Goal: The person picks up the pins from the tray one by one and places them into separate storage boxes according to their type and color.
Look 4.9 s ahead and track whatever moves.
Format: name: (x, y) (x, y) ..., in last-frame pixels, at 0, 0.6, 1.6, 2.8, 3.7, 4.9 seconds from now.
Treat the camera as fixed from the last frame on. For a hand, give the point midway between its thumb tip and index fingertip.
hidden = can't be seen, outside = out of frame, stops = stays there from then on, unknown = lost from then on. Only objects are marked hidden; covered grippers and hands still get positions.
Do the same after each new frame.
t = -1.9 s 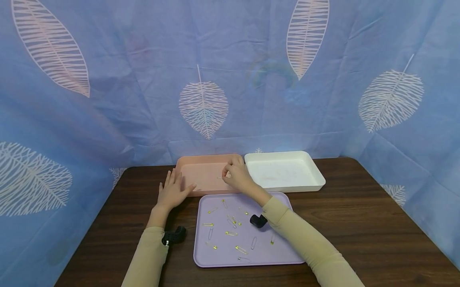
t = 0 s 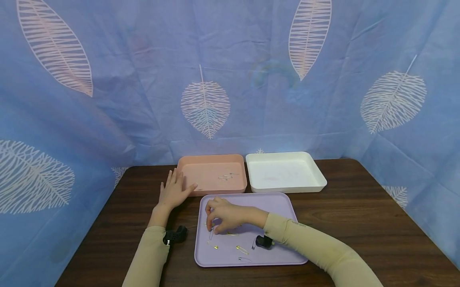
silver safety pin: (211, 234) (212, 234) (219, 221) (220, 186) stops
right hand: (218, 233) (222, 232) (226, 217) (226, 183) (226, 179) (231, 183)

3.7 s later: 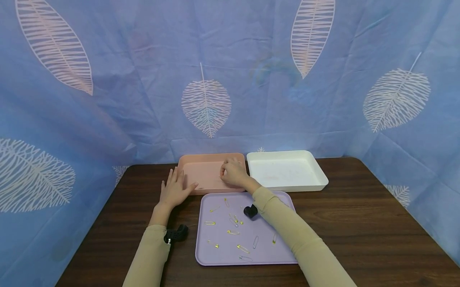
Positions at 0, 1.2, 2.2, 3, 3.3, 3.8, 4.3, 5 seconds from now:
silver safety pin: (237, 224) (237, 224) (237, 224) (237, 226) (236, 226) (233, 226) (231, 225) (231, 206)
right hand: (227, 178) (232, 182) (236, 210) (244, 227) (243, 227) (242, 225) (243, 221) (240, 201)

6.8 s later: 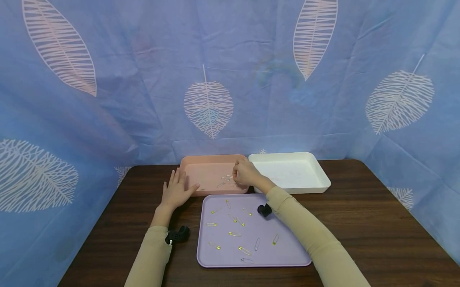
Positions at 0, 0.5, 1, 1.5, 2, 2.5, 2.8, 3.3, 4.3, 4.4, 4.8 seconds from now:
right hand: (241, 180) (242, 180) (246, 184) (254, 189) (261, 200) (265, 214) (265, 221) (264, 231) (266, 242) stops

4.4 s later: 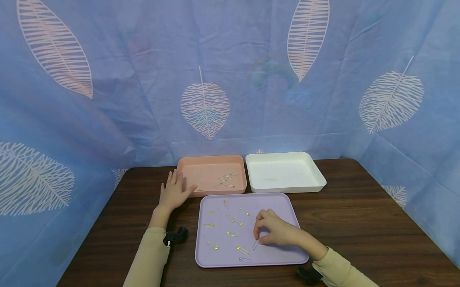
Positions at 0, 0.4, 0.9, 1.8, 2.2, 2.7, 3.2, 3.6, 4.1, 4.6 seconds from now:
silver safety pin: (255, 244) (254, 243) (252, 243) (241, 215) (233, 202) (225, 187) (216, 181) (212, 179) (211, 186) (211, 186)
right hand: (264, 242) (265, 242) (264, 241) (252, 214) (244, 201) (235, 186) (226, 180) (221, 179) stops

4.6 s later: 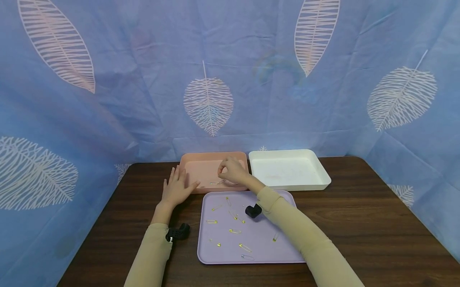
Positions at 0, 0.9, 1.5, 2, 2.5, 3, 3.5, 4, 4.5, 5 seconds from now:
silver safety pin: (247, 257) (247, 257) (247, 257) (247, 257) (247, 257) (247, 257) (245, 257) (245, 257) (240, 243) (239, 222)
right hand: (225, 176) (237, 188) (252, 202) (255, 223) (255, 250) (256, 258) (256, 259) (256, 257) (251, 242) (250, 223)

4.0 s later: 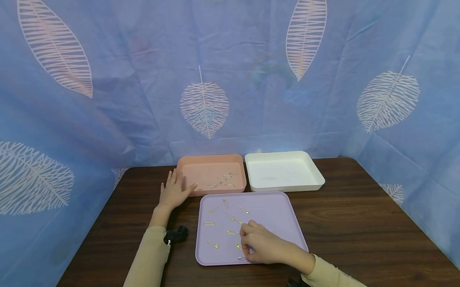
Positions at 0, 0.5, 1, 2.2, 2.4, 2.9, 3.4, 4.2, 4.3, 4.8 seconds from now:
silver safety pin: (243, 257) (237, 243) (236, 223) (220, 184) (216, 180) (210, 174) (208, 171) (207, 181) stops
right hand: (254, 257) (249, 242) (247, 223) (229, 185) (226, 181) (219, 174) stops

